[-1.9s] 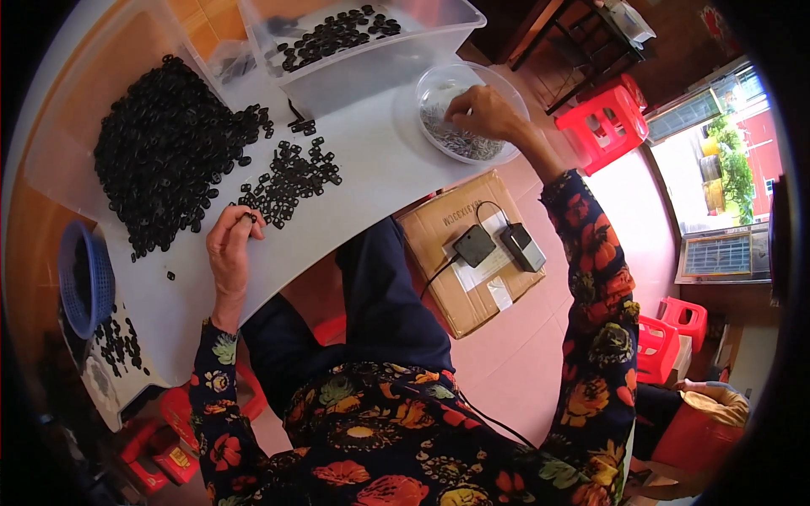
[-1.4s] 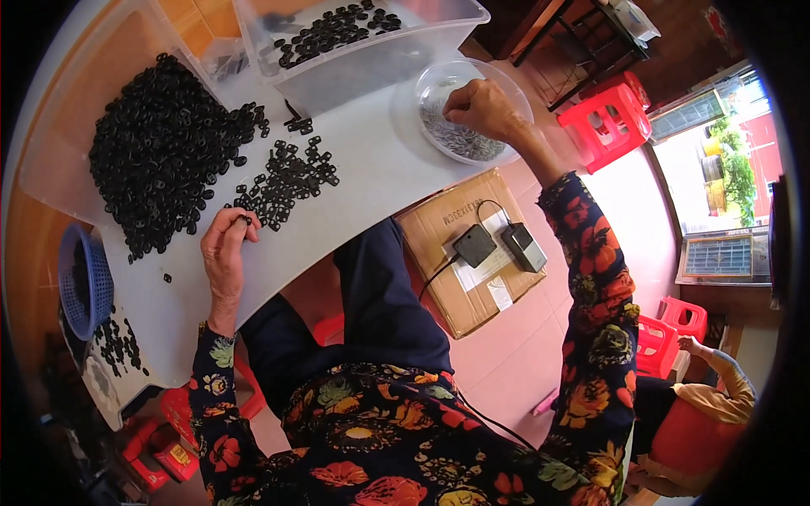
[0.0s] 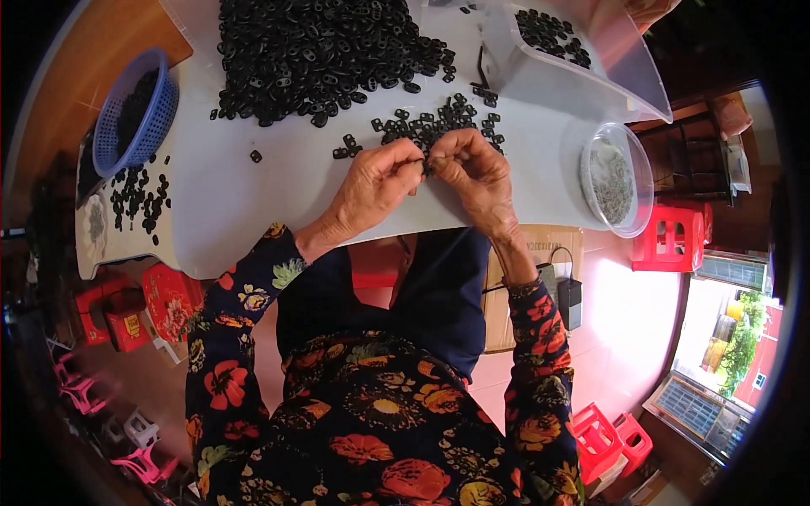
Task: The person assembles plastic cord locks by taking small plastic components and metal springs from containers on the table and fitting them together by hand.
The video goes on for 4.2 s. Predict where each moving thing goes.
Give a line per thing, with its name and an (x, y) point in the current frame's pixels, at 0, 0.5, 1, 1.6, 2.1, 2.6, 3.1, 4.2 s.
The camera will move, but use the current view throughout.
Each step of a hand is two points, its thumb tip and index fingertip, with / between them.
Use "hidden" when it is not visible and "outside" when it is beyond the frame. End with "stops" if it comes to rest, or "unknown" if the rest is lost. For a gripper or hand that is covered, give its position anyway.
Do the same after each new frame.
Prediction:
black plastic cord lock body: (424, 164) (425, 162) (424, 162) (424, 159) (428, 160) (425, 155) (427, 152) (439, 140)
left hand: (417, 165)/(417, 171) (417, 166)/(417, 169) (416, 165)/(416, 166) (415, 165)/(415, 167) (422, 167)/(423, 171) (419, 162)/(420, 165) (420, 160)/(426, 164) (430, 142)/(434, 144)
right hand: (436, 161)/(439, 150) (438, 164)/(443, 147) (436, 163)/(438, 146) (433, 158)/(438, 142) (437, 155)/(436, 157) (446, 139)/(437, 150) (435, 152)/(434, 152) (458, 145)/(456, 142)

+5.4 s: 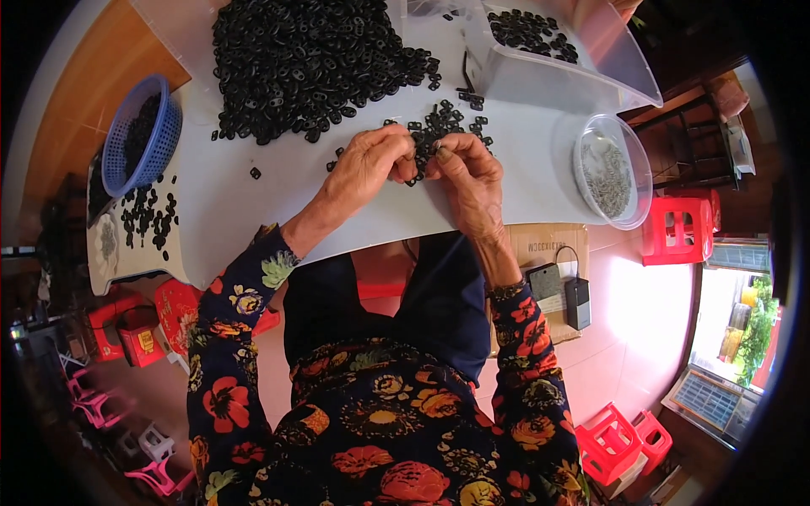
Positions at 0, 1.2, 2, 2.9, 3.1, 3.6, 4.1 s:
black plastic cord lock body: (424, 152) (423, 146) (423, 147) (424, 160) (425, 162) (423, 166) (441, 148)
left hand: (404, 141)/(409, 161) (416, 147)/(403, 151) (412, 147)/(402, 154) (413, 154)/(403, 161) (412, 157)/(402, 164) (413, 161)/(403, 168) (422, 144)/(416, 164)
right hand: (441, 152)/(439, 149) (428, 157)/(434, 135) (423, 163)/(426, 138) (411, 173)/(422, 152) (411, 174)/(422, 154) (411, 175)/(424, 158) (431, 159)/(450, 143)

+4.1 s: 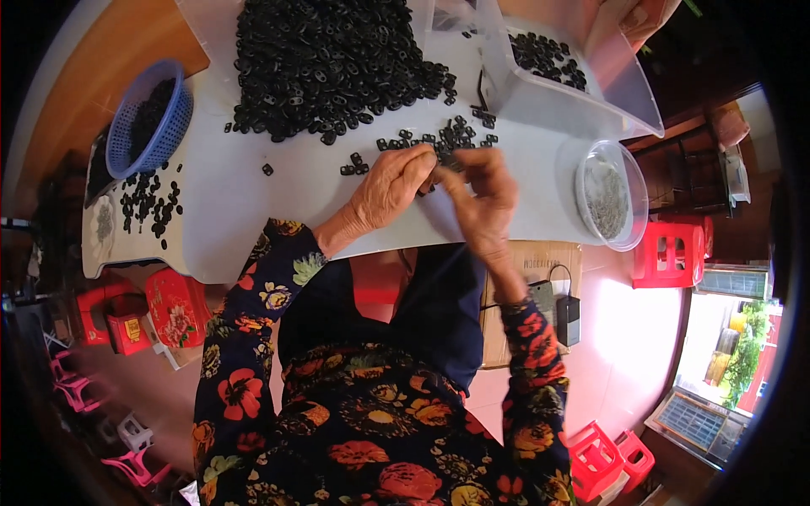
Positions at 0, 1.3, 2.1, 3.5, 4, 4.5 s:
left hand: (432, 155)/(424, 174) (366, 104)/(377, 142) (386, 117)/(391, 152) (424, 159)/(432, 157) stops
right hand: (439, 170)/(458, 156) (446, 107)/(443, 100) (430, 123)/(431, 113) (433, 174)/(437, 150) (427, 175)/(435, 161) (446, 167)/(443, 157)

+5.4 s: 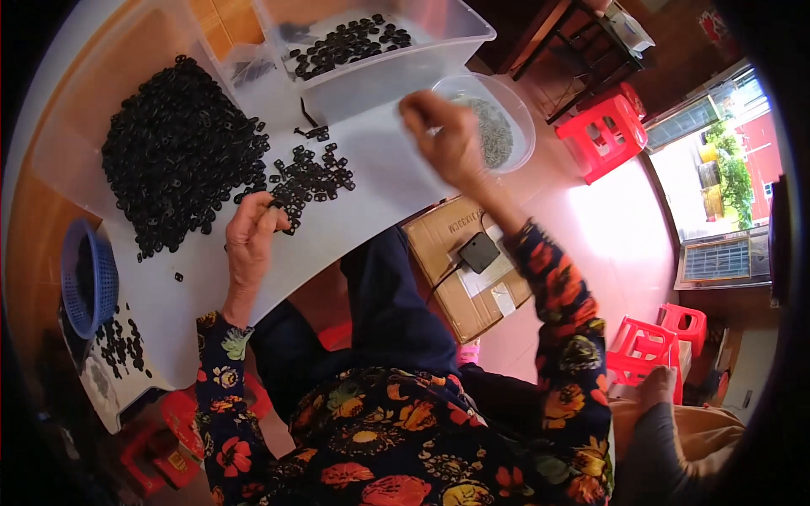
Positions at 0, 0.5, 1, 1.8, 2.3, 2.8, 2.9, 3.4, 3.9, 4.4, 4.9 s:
black plastic cord lock body: (275, 205) (277, 203) (280, 203) (259, 198) hidden hidden hidden hidden hidden hidden hidden
left hand: (273, 209)/(275, 201) (276, 207)/(278, 200) (279, 209)/(280, 202) (260, 203)/(257, 194) (279, 165)/(280, 154) (298, 162)/(293, 161) (321, 188)/(318, 187) (319, 202)/(334, 202) (298, 156)/(298, 157) (297, 143)/(291, 143) (313, 213)/(313, 206)
right hand: (408, 112)/(407, 106) (479, 99)/(476, 96) (474, 120)/(474, 117) (330, 200)/(322, 201) (336, 208)/(325, 205) (338, 200)/(328, 193) (340, 194)/(333, 186) (334, 196)/(330, 182) (334, 190)/(332, 189) (329, 192)/(329, 192) (319, 193)/(317, 194)

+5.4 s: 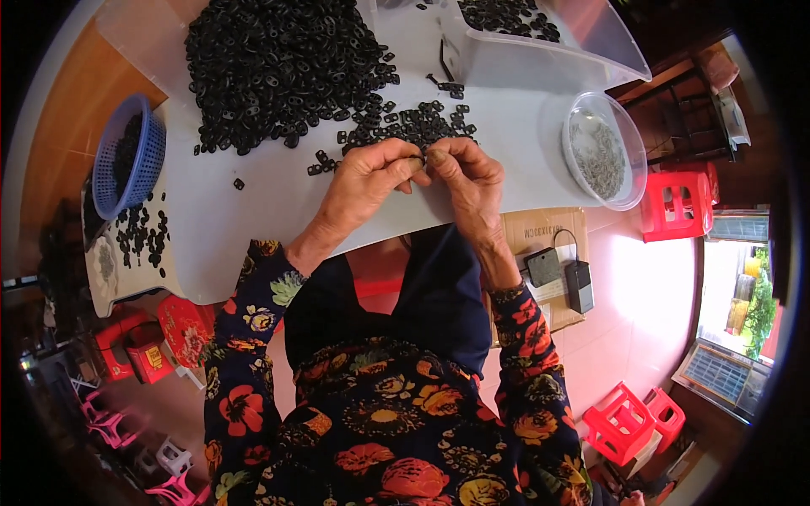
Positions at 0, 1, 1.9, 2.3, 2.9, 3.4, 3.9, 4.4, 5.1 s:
black plastic cord lock body: (419, 159) (428, 157) (419, 161) (422, 160) (433, 155) hidden hidden hidden (402, 148)
left hand: (415, 162)/(424, 165) (422, 160)/(417, 172) (413, 169)/(412, 175) (415, 166)/(415, 165) (434, 162)/(434, 165) (351, 122)/(358, 113) (370, 137)/(375, 131) (379, 134)/(375, 131) (400, 157)/(402, 143)

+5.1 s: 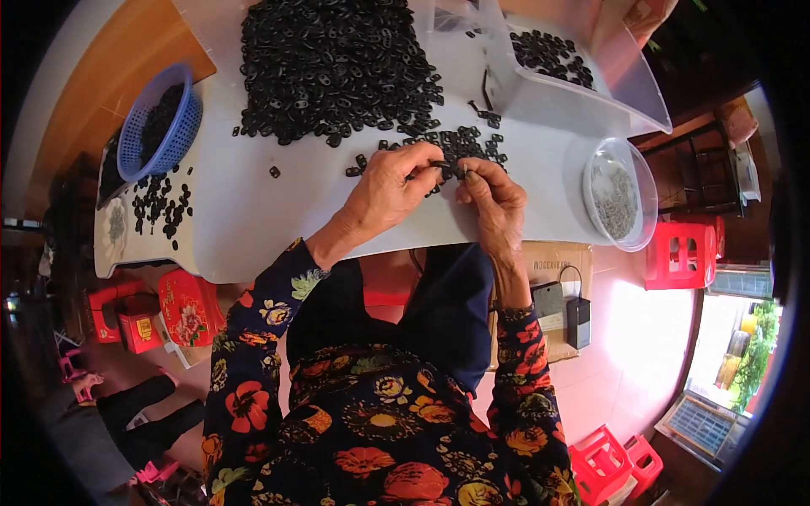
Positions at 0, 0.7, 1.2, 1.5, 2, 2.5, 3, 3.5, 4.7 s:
black plastic cord lock body: (439, 164) (452, 174) (454, 173) (458, 169) (459, 176) (453, 184) (450, 187) (450, 189) hidden
left hand: (436, 173)/(439, 160) (446, 157)/(452, 173) (449, 161)/(448, 170) (455, 162)/(449, 176) (458, 159)/(449, 173) (452, 172)/(443, 179) (448, 173)/(443, 180) (451, 176)/(438, 186) (411, 140)/(421, 161)
right hand: (468, 175)/(461, 164) (462, 181)/(467, 168) (462, 178)/(465, 162) (464, 179)/(465, 156) (447, 187)/(460, 156) (437, 193)/(453, 173) (435, 196)/(451, 180) (435, 197)/(451, 181) (533, 100)/(548, 94)

